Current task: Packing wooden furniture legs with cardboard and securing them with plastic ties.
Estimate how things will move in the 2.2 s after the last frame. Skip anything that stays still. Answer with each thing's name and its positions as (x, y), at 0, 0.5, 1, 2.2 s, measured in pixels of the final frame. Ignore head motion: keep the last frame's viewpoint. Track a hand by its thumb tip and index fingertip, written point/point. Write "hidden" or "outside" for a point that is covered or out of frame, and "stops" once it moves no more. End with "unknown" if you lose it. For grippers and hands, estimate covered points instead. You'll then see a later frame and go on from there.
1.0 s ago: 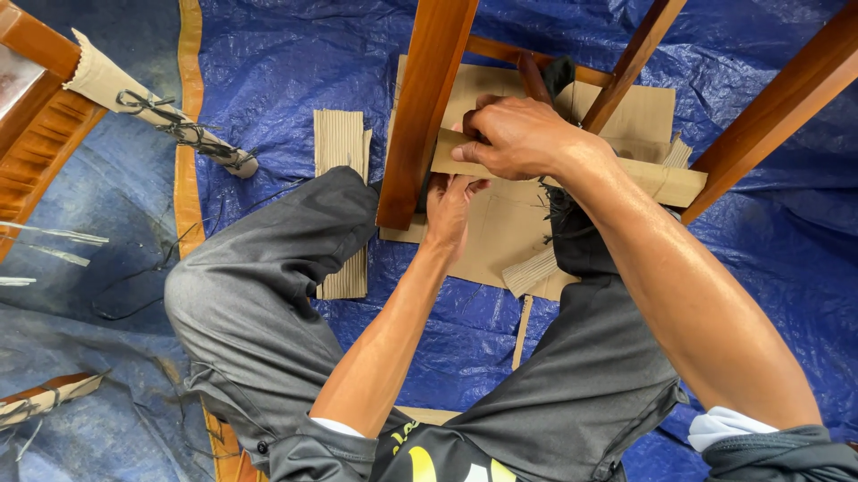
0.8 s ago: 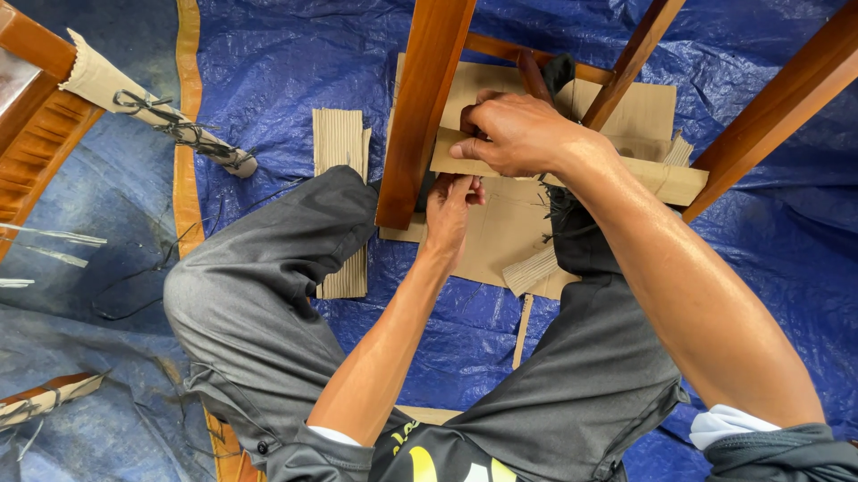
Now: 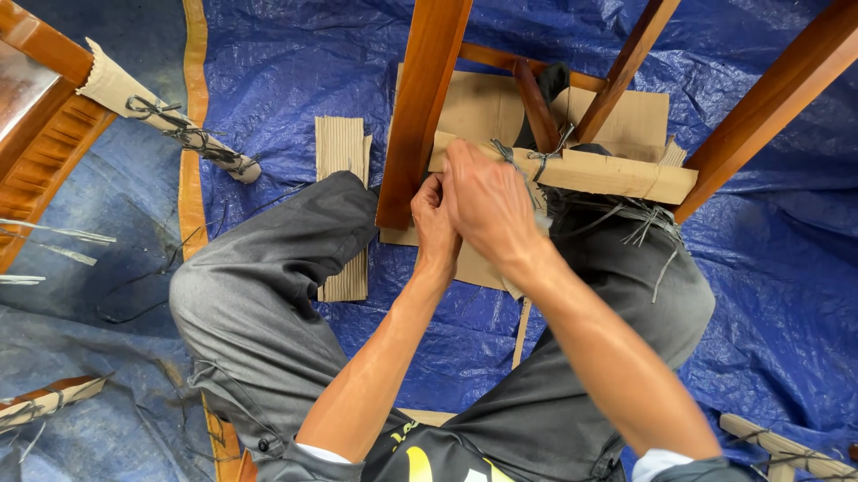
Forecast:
left hand: (448, 169)/(465, 183) (442, 191)/(433, 204) (476, 145)/(484, 134) (448, 186)/(453, 187)
right hand: (446, 166)/(457, 168) (457, 220)/(452, 220) (449, 176)/(445, 177) (444, 229)/(435, 228)

